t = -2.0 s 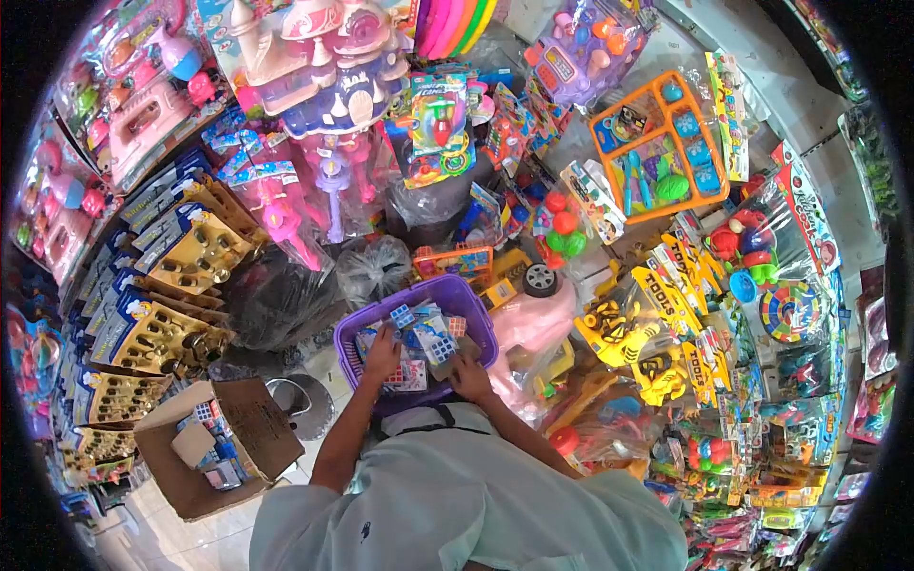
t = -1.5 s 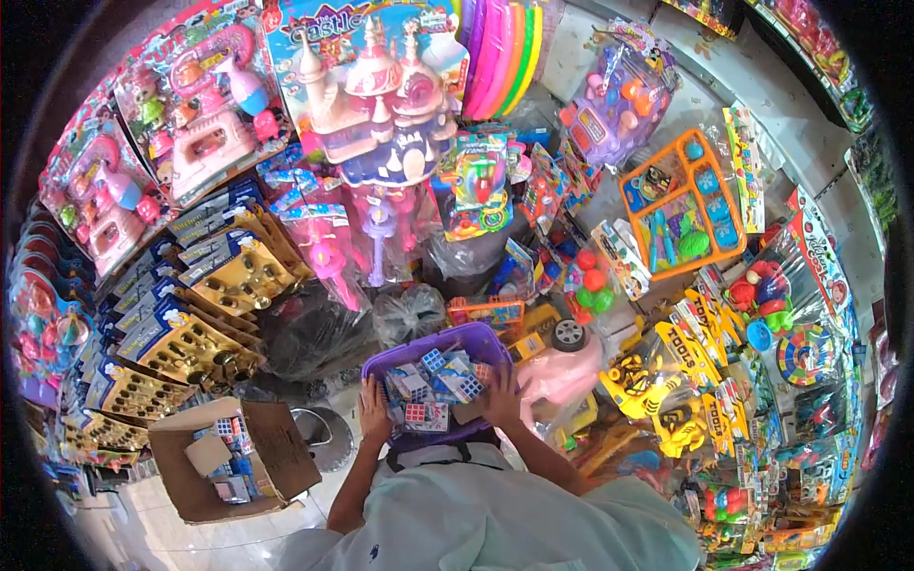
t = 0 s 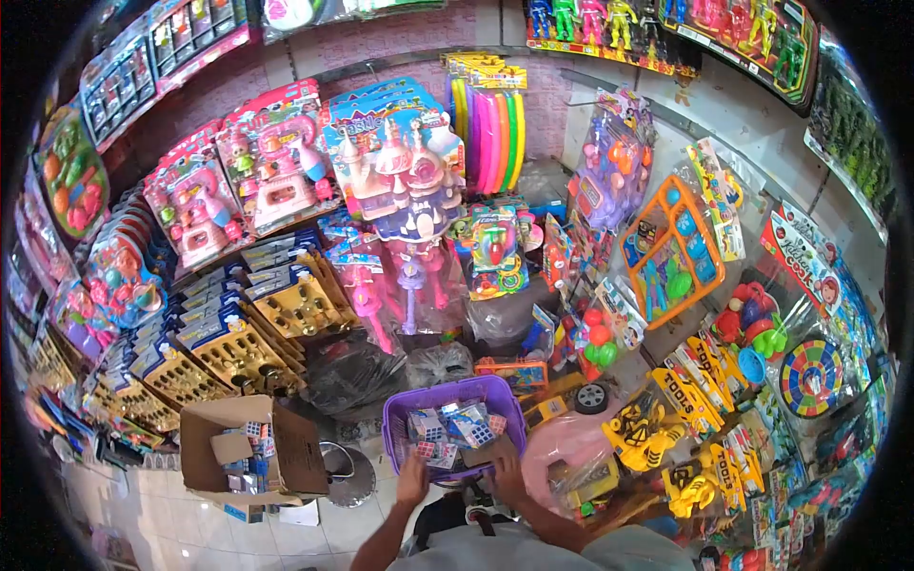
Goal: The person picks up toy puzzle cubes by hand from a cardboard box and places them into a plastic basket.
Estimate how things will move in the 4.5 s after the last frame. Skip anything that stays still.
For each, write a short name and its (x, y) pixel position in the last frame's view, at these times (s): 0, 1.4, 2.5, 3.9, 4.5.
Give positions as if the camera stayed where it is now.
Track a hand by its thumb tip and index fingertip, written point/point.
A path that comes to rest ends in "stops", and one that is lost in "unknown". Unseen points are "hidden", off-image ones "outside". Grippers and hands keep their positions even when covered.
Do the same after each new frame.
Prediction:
left hand: (425, 471)/(423, 456) outside (270, 540)/(277, 543) (183, 482)/(191, 481) (213, 433)/(218, 429)
right hand: (485, 474)/(493, 456) (379, 522)/(382, 519) (334, 511)/(338, 510) (198, 491)/(200, 485) (217, 431)/(222, 426)

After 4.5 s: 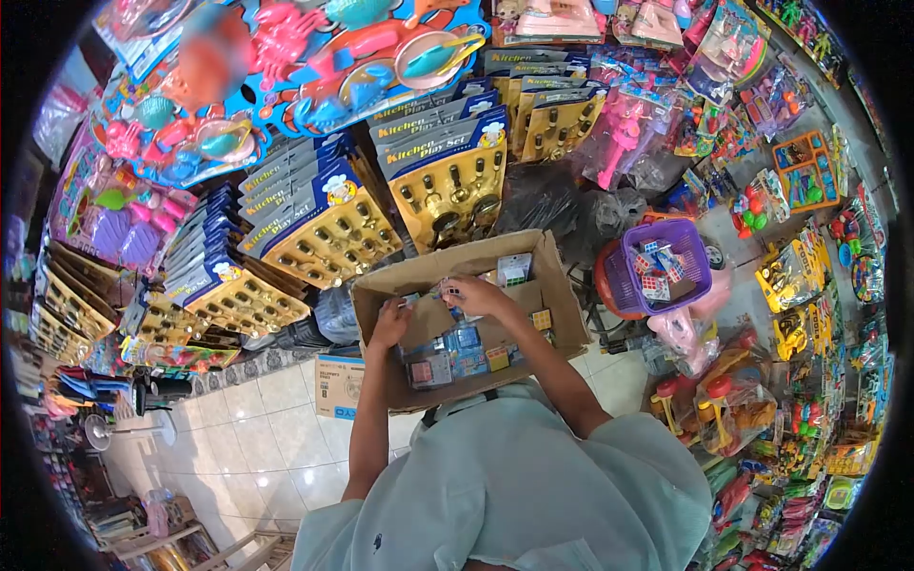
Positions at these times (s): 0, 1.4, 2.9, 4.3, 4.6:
black-edged puzzle cube with white face: hidden (449, 333) (384, 385) (669, 349) (671, 316)
wrapped puzzle cube with orange face: hidden (466, 288) (548, 394) (701, 390) (700, 352)
brown cardboard strip: (426, 320) (441, 360) (413, 391) (678, 368) (681, 331)
left hand: (410, 307)/(406, 301) (452, 340)/(435, 323) (378, 386)/(392, 370) (676, 346)/(665, 338) (676, 311)/(669, 311)
right hand: (446, 298)/(445, 290) (459, 312)/(466, 285) (541, 406)/(557, 380) (710, 392)/(709, 382) (711, 353)/(707, 346)

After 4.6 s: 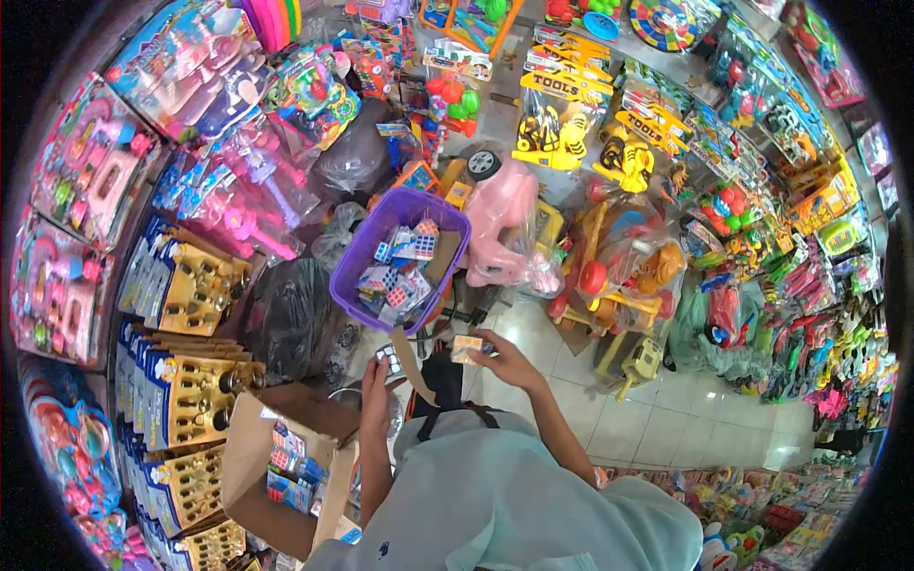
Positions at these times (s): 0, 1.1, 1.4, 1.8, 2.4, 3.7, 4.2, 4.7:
black-edged puzzle cube with white face: (388, 363) (357, 277) (374, 259) hidden hidden hidden hidden hidden
brown cardboard strip: (411, 367) (369, 271) hidden hidden hidden hidden hidden hidden
left hand: (383, 359)/(389, 353) (348, 273)/(354, 278) (366, 255)/(367, 260) (405, 249)/(400, 222) (405, 288)/(409, 266) (410, 309)/(413, 293) (425, 353)/(427, 341) (435, 414)/(434, 411)
right hand: (471, 352)/(474, 334) (434, 284)/(439, 269) (437, 296)/(439, 280) (437, 294)/(439, 278) (436, 294)/(437, 281) (438, 296)/(439, 271) (483, 362)/(491, 362) (505, 418)/(511, 419)

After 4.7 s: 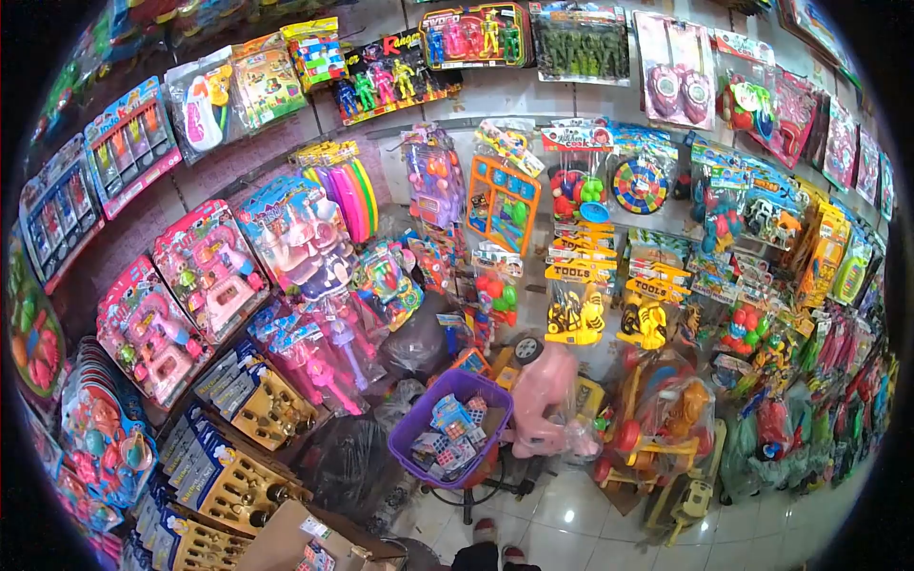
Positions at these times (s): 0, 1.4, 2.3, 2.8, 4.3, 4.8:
left hand: (469, 553)/(469, 553) outside outside/(315, 570) outside outside outside
right hand: (542, 567)/(549, 569) outside (336, 567)/(324, 548) (323, 547)/(311, 528) (334, 553)/(346, 542) outside

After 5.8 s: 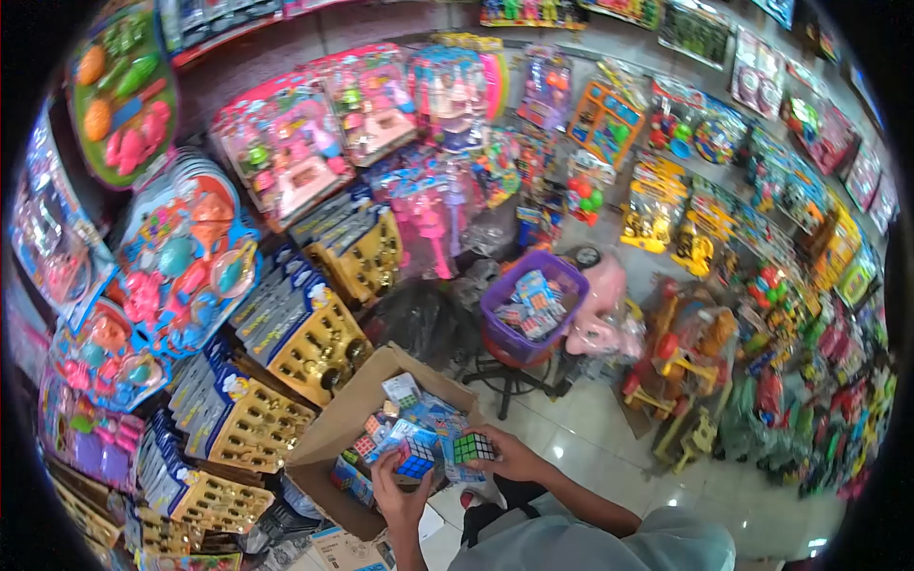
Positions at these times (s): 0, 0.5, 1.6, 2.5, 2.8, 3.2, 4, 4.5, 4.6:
packaged puzzle cube with blue face: (414, 458) (508, 433) (589, 345) (531, 289) (521, 296) (523, 285) (537, 282) stops
packaged puzzle cube with green face: (473, 448) (542, 419) (615, 361) (564, 306) (565, 300) (565, 295) stops
left hand: (429, 473)/(400, 457) (513, 446)/(497, 418) (592, 360)/(580, 337) (538, 298)/(524, 290) (528, 303)/(514, 298) (528, 294)/(515, 285) (523, 324)/(517, 309) stops
right hand: (471, 463)/(466, 435) (551, 431)/(555, 399) (629, 356)/(629, 335) (570, 299)/(570, 280) (569, 289)/(573, 273) (569, 291)/(578, 272) (561, 321)/(563, 305) (568, 312)/(582, 298) (570, 335)/(583, 326)

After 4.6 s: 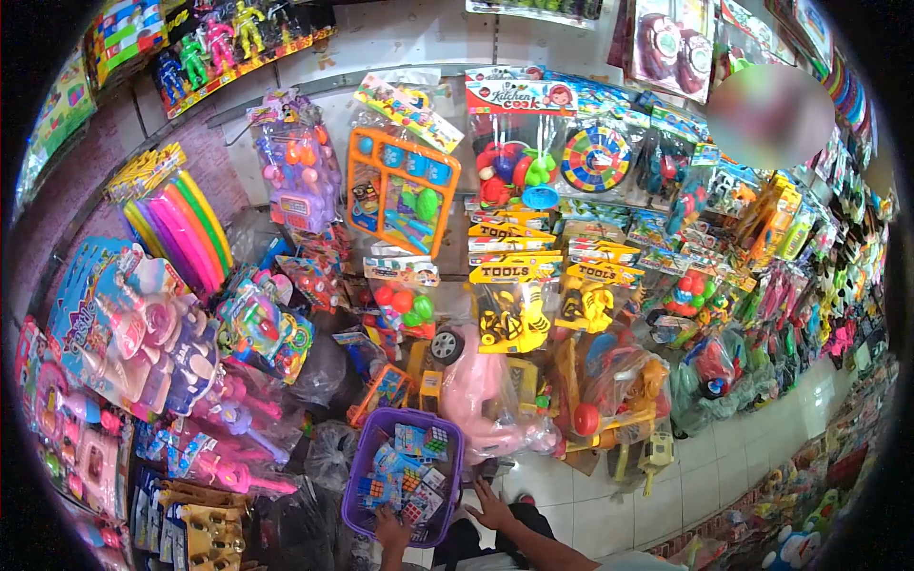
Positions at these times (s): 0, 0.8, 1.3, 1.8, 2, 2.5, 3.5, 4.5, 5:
left hand: (406, 516)/(386, 505) (512, 560)/(508, 557) (510, 570)/(506, 569) outside outside outside outside outside outside
right hand: (465, 508)/(475, 482) (558, 554)/(559, 556) (569, 564)/(568, 565) outside outside outside outside outside outside

